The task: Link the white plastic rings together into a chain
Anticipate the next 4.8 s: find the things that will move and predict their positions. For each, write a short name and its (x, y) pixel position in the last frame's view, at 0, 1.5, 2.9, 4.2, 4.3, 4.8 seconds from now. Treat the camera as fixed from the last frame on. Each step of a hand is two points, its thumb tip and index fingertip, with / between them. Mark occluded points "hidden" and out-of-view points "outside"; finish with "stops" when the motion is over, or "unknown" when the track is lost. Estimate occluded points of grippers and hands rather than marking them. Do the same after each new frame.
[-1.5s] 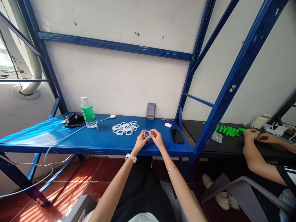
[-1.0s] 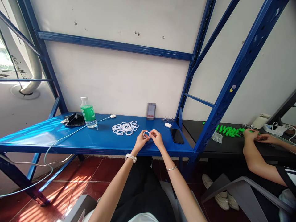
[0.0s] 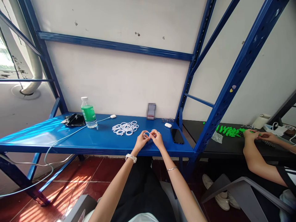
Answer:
left hand: (151, 137)/(149, 133) (148, 132)/(148, 137) (151, 135)/(149, 131) (152, 135)/(148, 134) (151, 135)/(148, 134) (153, 137)/(151, 134)

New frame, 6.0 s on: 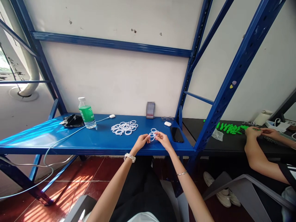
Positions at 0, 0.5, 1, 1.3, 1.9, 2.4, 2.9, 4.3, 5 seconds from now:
left hand: (151, 135)/(150, 140) (151, 134)/(150, 139) (154, 138)/(152, 135) stops

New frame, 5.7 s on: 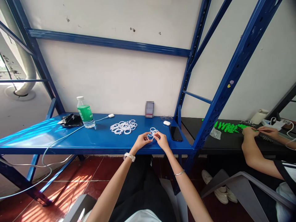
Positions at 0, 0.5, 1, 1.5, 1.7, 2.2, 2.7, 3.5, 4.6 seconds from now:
left hand: (154, 140)/(152, 134) (154, 140)/(152, 134) (154, 140)/(152, 134) (153, 140)/(152, 133) (153, 138)/(152, 132) (151, 134)/(150, 139) (152, 135)/(150, 138) (153, 138)/(151, 133) (153, 139)/(152, 133)

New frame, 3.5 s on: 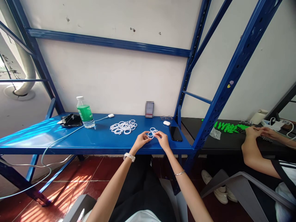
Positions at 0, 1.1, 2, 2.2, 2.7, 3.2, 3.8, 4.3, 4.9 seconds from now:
left hand: (153, 138)/(151, 133) (153, 139)/(151, 133) (153, 139)/(152, 133) (153, 138)/(151, 133) (153, 140)/(153, 139) (153, 137)/(151, 139) (151, 134)/(150, 139) (151, 134)/(149, 140) (154, 139)/(152, 133)

